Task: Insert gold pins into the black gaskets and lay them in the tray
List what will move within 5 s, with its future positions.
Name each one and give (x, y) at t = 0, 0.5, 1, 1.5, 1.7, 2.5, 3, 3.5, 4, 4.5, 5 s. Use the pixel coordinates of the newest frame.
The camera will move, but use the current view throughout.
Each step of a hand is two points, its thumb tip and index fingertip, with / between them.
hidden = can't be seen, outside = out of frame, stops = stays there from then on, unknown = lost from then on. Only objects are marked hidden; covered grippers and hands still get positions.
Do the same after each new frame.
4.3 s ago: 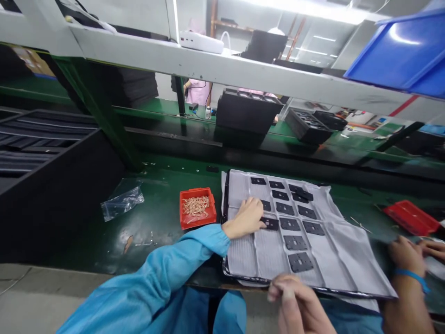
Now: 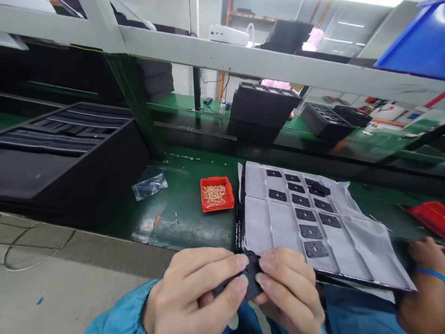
black gasket: (249, 276) (253, 277) (202, 157) hidden hidden hidden hidden hidden hidden hidden hidden
black gasket: (277, 195) (277, 195) (277, 195) (277, 195) (277, 195) (277, 195) (277, 195) (277, 195) (278, 196) (270, 212) (241, 219)
thin white-tipped wire: hidden hidden hidden (176, 220) (171, 211) (211, 215) (173, 201) (201, 212) (299, 265) hidden hidden
left hand: (240, 273)/(247, 269) (231, 286)/(252, 288) (209, 146)/(206, 145) (176, 220)/(173, 223) (175, 208)/(182, 211) (210, 213)/(211, 215) (164, 203)/(167, 205) (193, 210)/(193, 204) (280, 197)/(279, 189) (270, 212)/(269, 208) (245, 221)/(246, 217)
right hand: (263, 284)/(262, 289) (266, 281)/(262, 298) (271, 232)/(274, 224) (225, 245)/(220, 245) (214, 236)/(209, 236) (213, 229)/(206, 227) (212, 223)/(206, 220) (209, 214)/(207, 219) (306, 262)/(304, 268) (282, 215)/(279, 220) (249, 220)/(247, 223)

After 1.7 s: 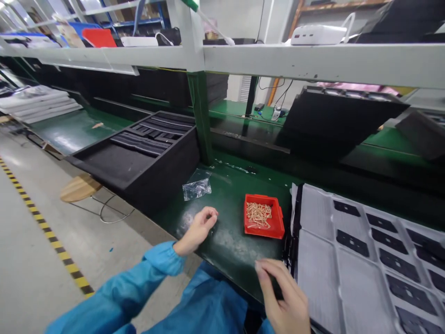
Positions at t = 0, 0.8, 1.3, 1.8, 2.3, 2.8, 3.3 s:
black gasket: (353, 244) (353, 244) (353, 244) (353, 244) (352, 241) (354, 275) (307, 269)
thin white-tipped wire: (213, 218) (261, 244) (220, 213) (247, 233) outside hidden hidden
gold pin: hidden (263, 242) (267, 245) (252, 234) hidden hidden hidden
left hand: (218, 217)/(223, 221) (262, 243)/(260, 242) (213, 213)/(214, 215) (239, 228)/(239, 220) (358, 243)/(356, 232) (361, 278)/(355, 270) (317, 278)/(316, 269)
right hand: (261, 270)/(256, 268) (261, 262)/(254, 257) (260, 253)/(256, 249) (257, 239)/(253, 243) outside (386, 293)/(374, 295) (322, 278)/(317, 278)

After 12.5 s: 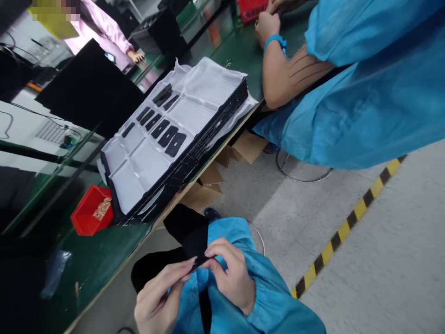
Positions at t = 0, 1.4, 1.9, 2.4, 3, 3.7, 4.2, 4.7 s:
black gasket: (200, 262) outside outside outside outside (90, 184) hidden hidden
thin white-tipped wire: (92, 285) (92, 285) (92, 285) (92, 285) (92, 285) (92, 285) (92, 285) (78, 286)
left hand: (185, 274)/(194, 271) outside outside outside outside (80, 179)/(86, 184) (66, 276)/(66, 278) (69, 283)/(81, 281)
right hand: (207, 260)/(206, 262) outside outside unknown

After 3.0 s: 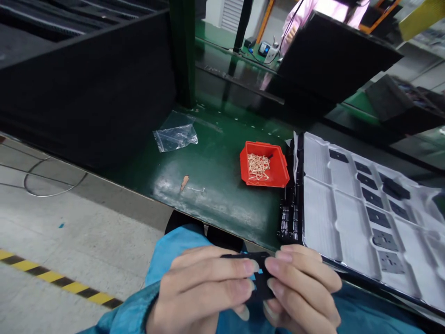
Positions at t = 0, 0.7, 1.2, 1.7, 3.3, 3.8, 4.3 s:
black gasket: (256, 275) (265, 117) hidden hidden hidden hidden hidden
thin white-tipped wire: (196, 189) (196, 189) (196, 189) (215, 196) hidden hidden hidden
left hand: (247, 294)/(256, 286) (272, 108)/(263, 113) (197, 158)/(197, 161) (215, 187)/(216, 195) unknown
right hand: (288, 297)/(273, 297) (243, 225)/(236, 228) unknown

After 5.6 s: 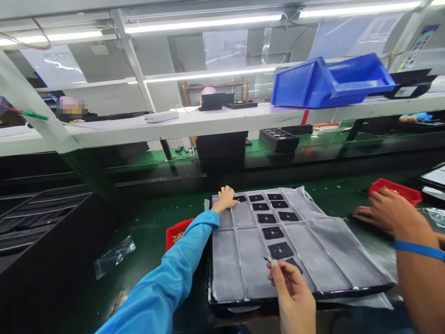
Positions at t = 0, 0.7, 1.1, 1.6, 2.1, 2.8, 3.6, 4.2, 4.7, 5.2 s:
black gasket: (239, 199) (247, 242) (239, 251) (235, 252) (238, 253) (232, 262) (239, 286) (240, 293) (236, 321) outside
left hand: (239, 201)/(235, 197) (248, 240)/(250, 240) (247, 250)/(252, 249) (243, 253)/(249, 251) (230, 240)/(234, 255) (227, 252)/(233, 263) (227, 300)/(236, 293) (221, 297)/(236, 296) outside/(231, 327) outside
right hand: (271, 262)/(271, 265) (260, 242)/(260, 246) (247, 247)/(249, 253) (245, 246)/(245, 252) (242, 254)/(252, 242) (244, 260)/(240, 251) (254, 279)/(251, 294) (257, 296)/(247, 309) outside outside

